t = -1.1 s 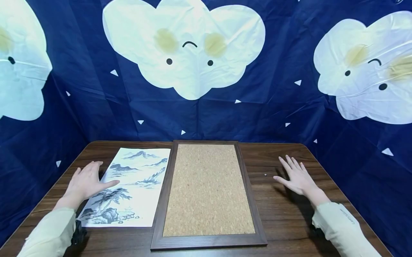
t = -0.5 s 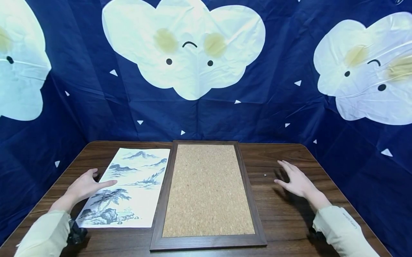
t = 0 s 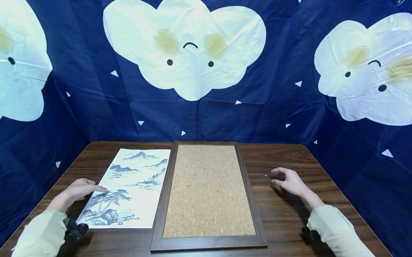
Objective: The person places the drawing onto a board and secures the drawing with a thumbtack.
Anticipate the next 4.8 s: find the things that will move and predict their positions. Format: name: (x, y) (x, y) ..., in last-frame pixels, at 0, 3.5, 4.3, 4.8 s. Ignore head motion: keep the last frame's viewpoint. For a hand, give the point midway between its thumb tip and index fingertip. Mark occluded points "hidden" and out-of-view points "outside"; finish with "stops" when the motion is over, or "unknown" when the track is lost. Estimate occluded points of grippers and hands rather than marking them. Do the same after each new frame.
ink landscape drawing on white paper: (131, 186) (158, 164) (202, 178) (208, 184)
left hand: (93, 189) (119, 166) (166, 180) (173, 188)
right hand: (267, 177) (263, 178) (258, 177) (255, 176)

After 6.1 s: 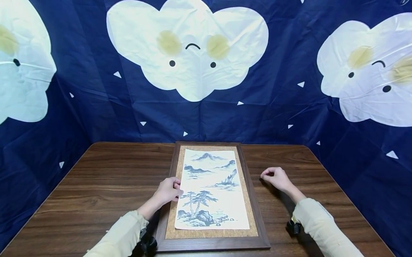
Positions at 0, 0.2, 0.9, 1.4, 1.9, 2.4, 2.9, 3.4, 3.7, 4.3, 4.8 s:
small metal thumbtack: (261, 178) (260, 178) (258, 175) (253, 173) (242, 171) (231, 166) (226, 167) (223, 166) (222, 165) (217, 157) (213, 154)
left hand: (176, 190) (175, 189) (163, 181) stops
right hand: (257, 178) (257, 177) (255, 175) (250, 173) (238, 171) (226, 167) (222, 166) (218, 163) (217, 161) (213, 157) (209, 155)

